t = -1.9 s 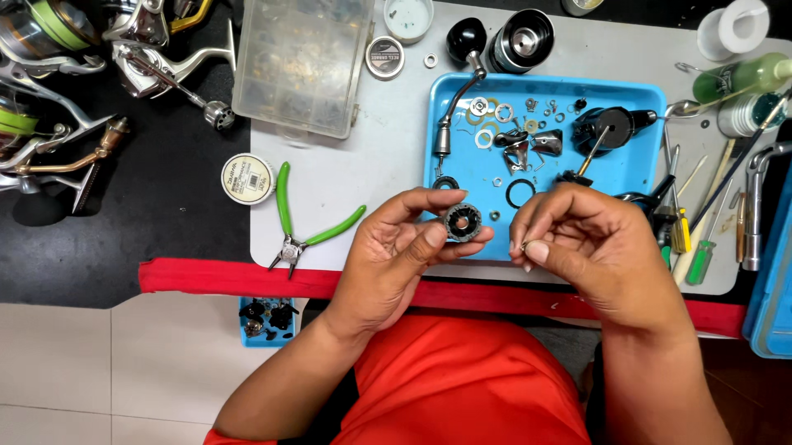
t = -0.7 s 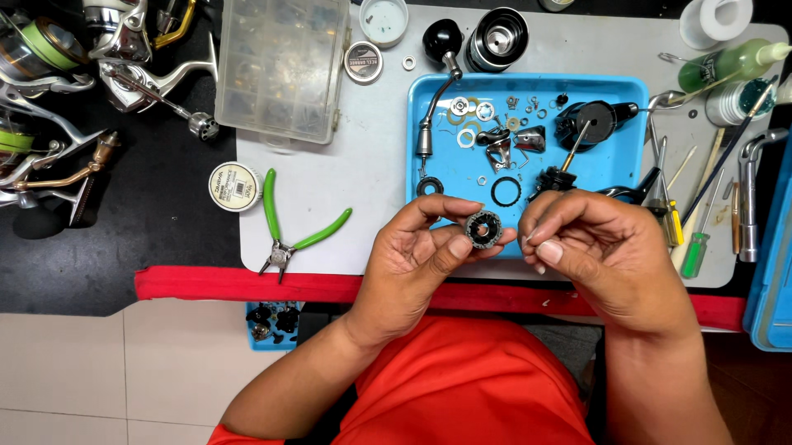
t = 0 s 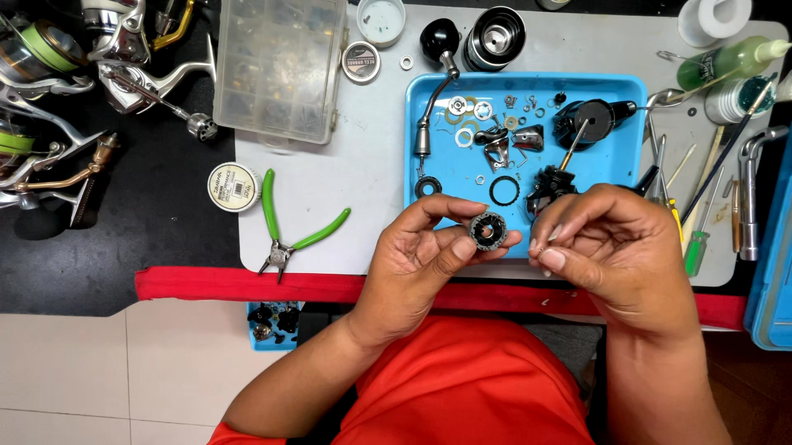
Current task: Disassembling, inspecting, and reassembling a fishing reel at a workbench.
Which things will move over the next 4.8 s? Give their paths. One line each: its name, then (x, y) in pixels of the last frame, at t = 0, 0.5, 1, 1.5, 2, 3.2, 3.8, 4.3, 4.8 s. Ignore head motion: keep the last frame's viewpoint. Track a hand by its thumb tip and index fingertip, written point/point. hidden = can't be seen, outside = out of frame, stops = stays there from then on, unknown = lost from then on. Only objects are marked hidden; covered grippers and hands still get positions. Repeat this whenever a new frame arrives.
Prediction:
round grey and black clutch housing: (488, 231) (495, 231) (494, 230) (499, 230) (506, 238) (513, 249) (512, 247) (484, 231) (389, 194)
tiny metal clutch piece: (542, 248) (548, 236) (548, 230) (535, 231) (526, 234) (526, 239) hidden hidden hidden
left hand: (469, 244)/(479, 212) (477, 244)/(485, 214) (476, 245)/(484, 214) (484, 245)/(489, 214) (489, 257)/(492, 226) (499, 263)/(504, 238) (494, 260)/(501, 230) (468, 245)/(478, 210) (363, 207)/(378, 179)
right hand: (543, 257)/(563, 241) (552, 247)/(555, 238) (552, 240)/(556, 234) (540, 241)/(546, 232) (531, 245)/(553, 227) (535, 257)/(540, 225) (529, 247)/(526, 231) (535, 233)/(529, 212) (436, 243)/(433, 233)

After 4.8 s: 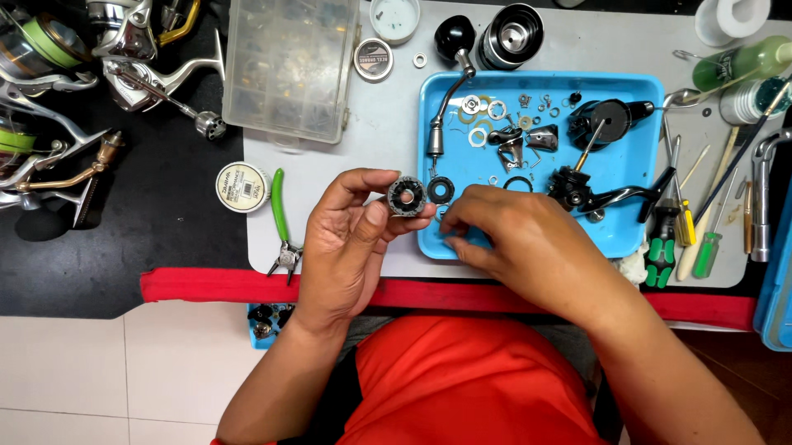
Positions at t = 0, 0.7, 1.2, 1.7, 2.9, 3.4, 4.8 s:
round grey and black clutch housing: (406, 197) (412, 194) (488, 233) (504, 253) (499, 251) (387, 203) (477, 226)
left hand: (381, 209)/(393, 181) (390, 205)/(397, 182) (470, 248)/(469, 220) (482, 271)/(482, 245) (478, 265)/(481, 237) (375, 221)/(370, 186) (455, 237)/(457, 214)
right hand: (450, 245)/(447, 235) (451, 236)/(453, 231) (515, 242)/(531, 235) (526, 261)/(537, 248) (527, 267)/(535, 249) (486, 235)/(487, 224) (546, 255)/(542, 241)

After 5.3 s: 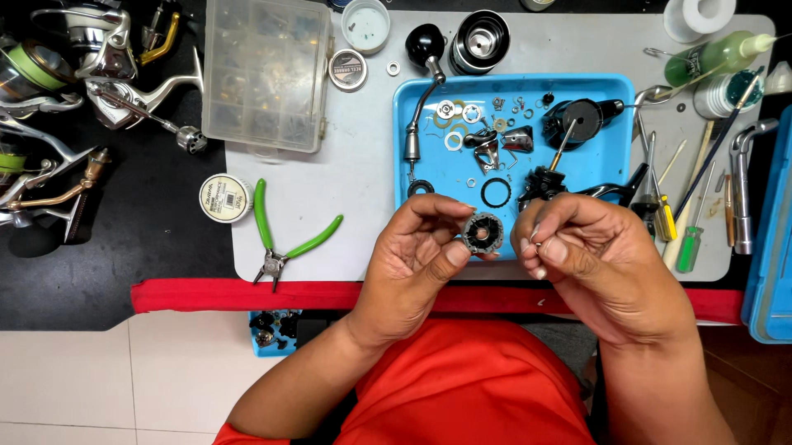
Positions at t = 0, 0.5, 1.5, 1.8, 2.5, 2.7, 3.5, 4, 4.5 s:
round grey and black clutch housing: (483, 232) (500, 237) (492, 241) (488, 237) (376, 215) (380, 213) (382, 227) (428, 239) (516, 265)
tiny metal clutch piece: (538, 245) (524, 232) hidden hidden hidden hidden hidden hidden hidden
left hand: (466, 251)/(465, 215) (486, 258)/(479, 224) (480, 262)/(468, 233) (474, 255)/(464, 226) (371, 238)/(358, 201) (364, 231)/(364, 199) (362, 241)/(367, 213) (406, 251)/(414, 226) (493, 276)/(496, 251)
right hand: (542, 247)/(539, 243) (531, 241)/(535, 227) (530, 235)/(520, 226) (514, 245)/(520, 227) (449, 226)/(446, 216) (431, 212)/(428, 201) (410, 217)/(418, 211) (499, 257)/(527, 240) (543, 287)/(559, 272)

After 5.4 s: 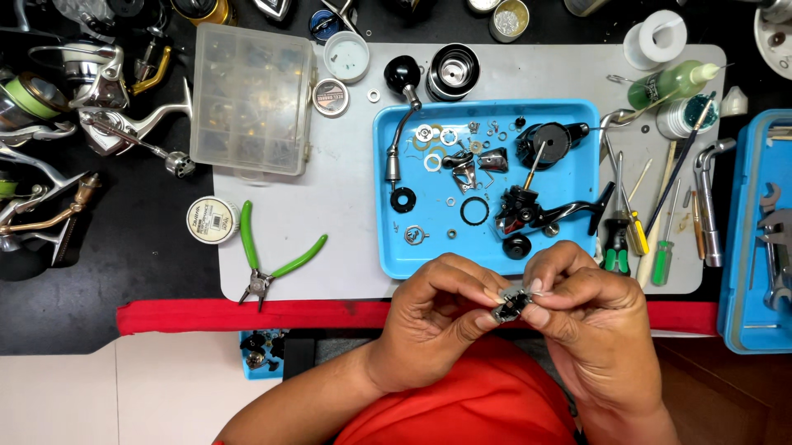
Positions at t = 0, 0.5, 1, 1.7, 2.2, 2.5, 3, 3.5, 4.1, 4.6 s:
round grey and black clutch housing: (511, 304) (511, 306) (505, 292) (497, 283) (494, 280) (494, 280) (495, 285) (502, 292) (506, 311) (504, 309)
left hand: (492, 317)/(486, 300) (492, 317)/(487, 302) (488, 304)/(480, 288) (480, 290)/(479, 268) (477, 287)/(479, 264) (475, 287)/(479, 263) (473, 289)/(486, 266) (477, 293)/(493, 269) (485, 308)/(504, 288) (481, 303)/(496, 290)
right hand: (526, 316)/(546, 297) (527, 318)/(546, 303) (519, 307)/(534, 287) (520, 290)/(530, 282) (521, 294)/(529, 279) (517, 296)/(527, 281) (524, 287)/(527, 274) (535, 282)/(527, 274) (525, 284)/(526, 294) (531, 286)/(525, 292)

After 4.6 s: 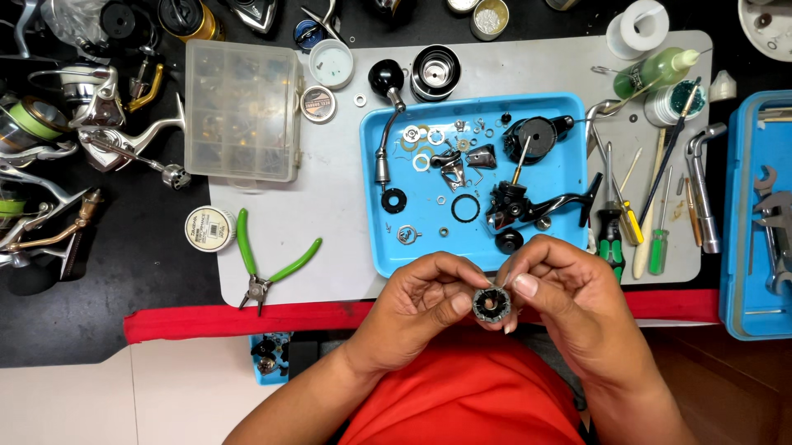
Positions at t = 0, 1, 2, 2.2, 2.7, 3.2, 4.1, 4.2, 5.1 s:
round grey and black clutch housing: (490, 304) (491, 297) (480, 292) (476, 292) (336, 248) (349, 250) (441, 265) (449, 269) (464, 265)
left hand: (468, 299)/(483, 285) (473, 303)/(476, 271) (463, 300)/(462, 270) (459, 301)/(457, 273) (325, 261)/(316, 232) (334, 261)/(334, 234) (421, 273)/(433, 248) (431, 280)/(440, 252) (446, 274)/(456, 247)
right hand: (515, 280)/(511, 286) (480, 310)/(507, 272) (479, 327)/(513, 279) (475, 323)/(510, 274) (432, 264)/(432, 250) (412, 242)/(423, 240) (476, 293)/(460, 278) (474, 296)/(456, 284) (468, 294)/(454, 282)

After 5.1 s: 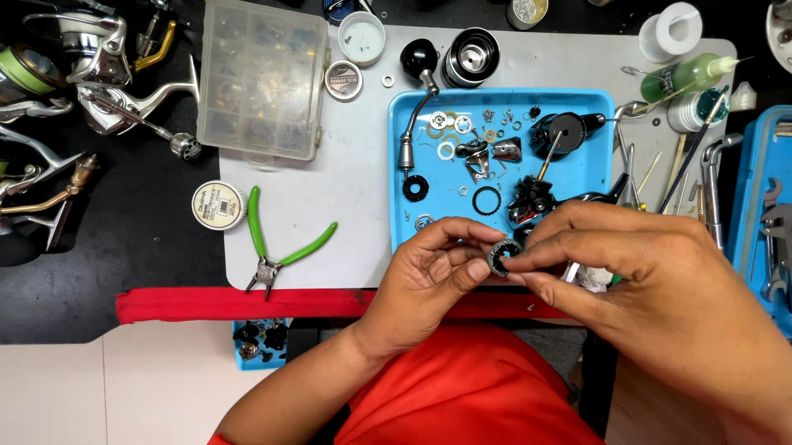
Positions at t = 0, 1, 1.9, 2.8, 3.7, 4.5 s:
round grey and black clutch housing: (505, 257) (511, 230) (503, 80) (492, 82) (528, 136) (531, 145)
thin silver metal ring: (424, 221) (424, 221) (424, 221) (421, 220) (585, 192) (575, 164)
left hand: (486, 265)/(496, 238) (492, 238)/(503, 211) (487, 97)/(489, 51) (469, 96)/(483, 55) (508, 140)/(521, 115) (515, 145)/(524, 125)
right hand: (518, 287)/(503, 273) (570, 252)/(567, 232) (484, 240)/(481, 222) (432, 239)/(427, 208) (604, 194)/(609, 181) (602, 161)/(602, 139)

